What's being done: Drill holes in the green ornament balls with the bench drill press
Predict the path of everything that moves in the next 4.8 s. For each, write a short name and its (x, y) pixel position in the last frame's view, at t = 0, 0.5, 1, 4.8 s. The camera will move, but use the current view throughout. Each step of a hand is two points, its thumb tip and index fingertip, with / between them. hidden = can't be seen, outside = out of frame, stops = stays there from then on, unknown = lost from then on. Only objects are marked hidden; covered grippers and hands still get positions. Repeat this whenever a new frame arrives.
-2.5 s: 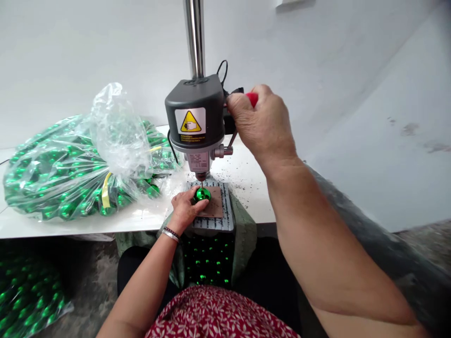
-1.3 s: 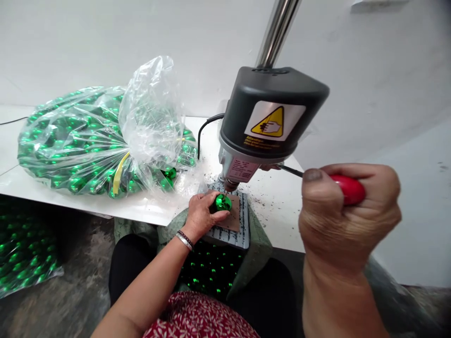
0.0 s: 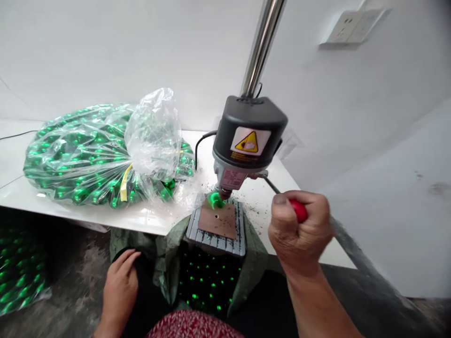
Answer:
drill press lever with red knob: (297, 209) (305, 129) (303, 133) (303, 133)
right hand: (278, 194)/(279, 199) (297, 115)/(279, 138) (264, 130)/(264, 138) (152, 223)/(158, 215)

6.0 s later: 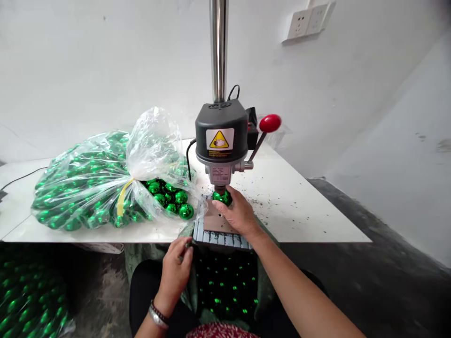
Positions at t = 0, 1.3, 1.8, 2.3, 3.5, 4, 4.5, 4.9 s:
left hand: (189, 246)/(193, 239) (224, 211)/(219, 192) (209, 203)/(210, 198) (206, 221)/(208, 213) (207, 220)/(207, 210) (211, 204)/(214, 197) (215, 207)/(211, 197) (216, 198)/(221, 209)
right hand: (213, 199)/(221, 184) (219, 202)/(217, 191) (210, 207)/(215, 196) unknown

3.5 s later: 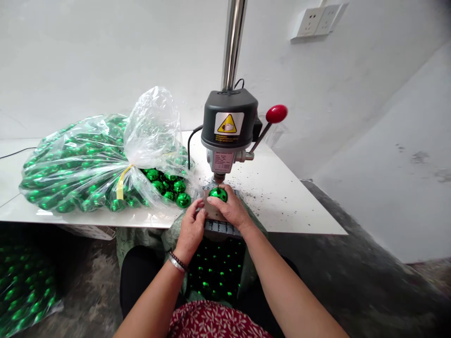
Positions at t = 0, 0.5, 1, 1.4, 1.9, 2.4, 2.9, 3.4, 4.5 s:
green ornament ball: (218, 195) (215, 194) (213, 194) (216, 195) (214, 194) (215, 197) (217, 198) (217, 198) (209, 234)
left hand: (203, 209)/(204, 200) (209, 194)/(211, 188) (213, 197)/(208, 187) (214, 189)/(217, 199) (219, 202)/(210, 188) (203, 192)/(207, 192) (217, 195)/(220, 191) (223, 201)/(220, 190) (200, 221)/(212, 227)
right hand: (207, 198)/(213, 188) (208, 198)/(214, 185) (209, 195)/(214, 189) (206, 201)/(208, 189) (216, 197)/(213, 187) (205, 202)/(213, 187) (212, 207)/(213, 188) (213, 202)/(216, 194) (213, 247)/(213, 224)

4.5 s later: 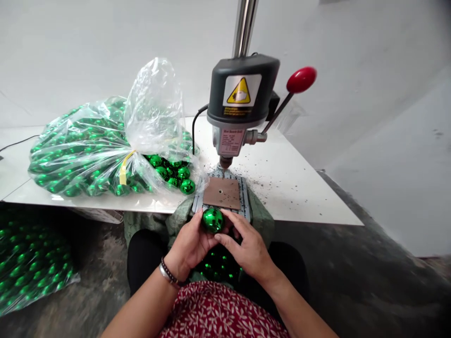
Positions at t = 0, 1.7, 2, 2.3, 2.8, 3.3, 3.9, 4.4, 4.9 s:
green ornament ball: (187, 187) (190, 186) (189, 189) (209, 205) (235, 225) (218, 213) (213, 184) (220, 188) (221, 189)
left hand: (203, 207)/(217, 213) (192, 188)/(185, 178) (195, 193)/(186, 181) (213, 206)/(208, 198) (224, 225)/(222, 211) (219, 222)/(217, 201) (218, 186)/(214, 182) (221, 194)/(217, 179) (222, 196)/(219, 181)

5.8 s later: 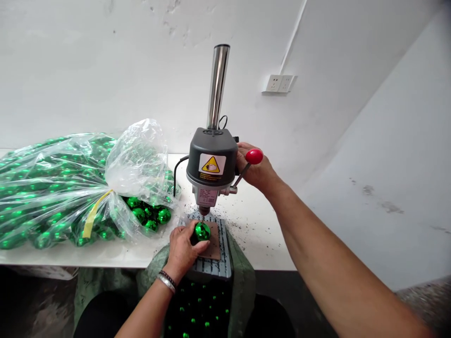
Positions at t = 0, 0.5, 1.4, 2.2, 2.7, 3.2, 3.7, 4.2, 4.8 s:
green ornament ball: (202, 232) (202, 231) (201, 231) (202, 231) (203, 231) (202, 232) (200, 237) (198, 261) (196, 278)
drill press lever with red knob: (254, 156) (250, 153) (262, 191) (260, 208) (259, 216) (250, 233) (264, 178) stops
left hand: (202, 241)/(199, 224) (205, 241)/(200, 226) (205, 241)/(199, 224) (205, 242)/(199, 225) (206, 242)/(199, 225) (205, 242)/(198, 225) (202, 248)/(199, 229) (199, 278)/(198, 247) (201, 305)/(197, 260)
right hand: (226, 145)/(226, 159) (244, 131)/(246, 157) (253, 177)/(251, 189) (250, 195)/(254, 207) (247, 203)/(249, 211) (240, 221)/(239, 224) (248, 164)/(254, 174) (251, 167)/(254, 177) (253, 168)/(252, 178)

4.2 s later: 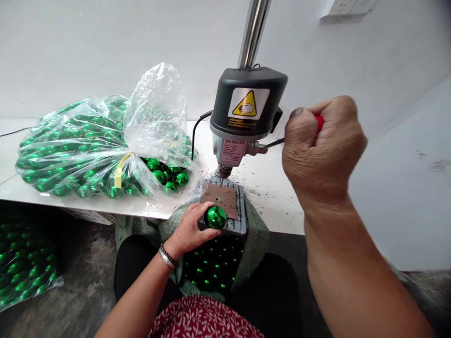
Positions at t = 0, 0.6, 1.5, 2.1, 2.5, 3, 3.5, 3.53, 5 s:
green ornament ball: (216, 218) (214, 231) hidden hidden hidden hidden hidden hidden hidden
green ornament ball: hidden hidden (193, 189) (203, 199) (205, 195) (212, 192) (218, 193) stops
drill press lever with red knob: (315, 123) (317, 124) (318, 127) (315, 127) (314, 127) (310, 126) (311, 130) (312, 131) (295, 173)
left hand: (216, 231)/(216, 207) (218, 250)/(215, 217) (197, 193)/(194, 180) (204, 203)/(202, 188) (212, 201)/(206, 187) (216, 198)/(211, 185) (222, 203)/(220, 186) stops
right hand: (298, 110)/(298, 125) (301, 111)/(295, 127) (299, 114)/(293, 129) (294, 112)/(298, 128) (299, 111)/(306, 126) (291, 112)/(303, 127) (294, 113)/(296, 131) (295, 114)/(296, 131) (280, 161)/(281, 168)

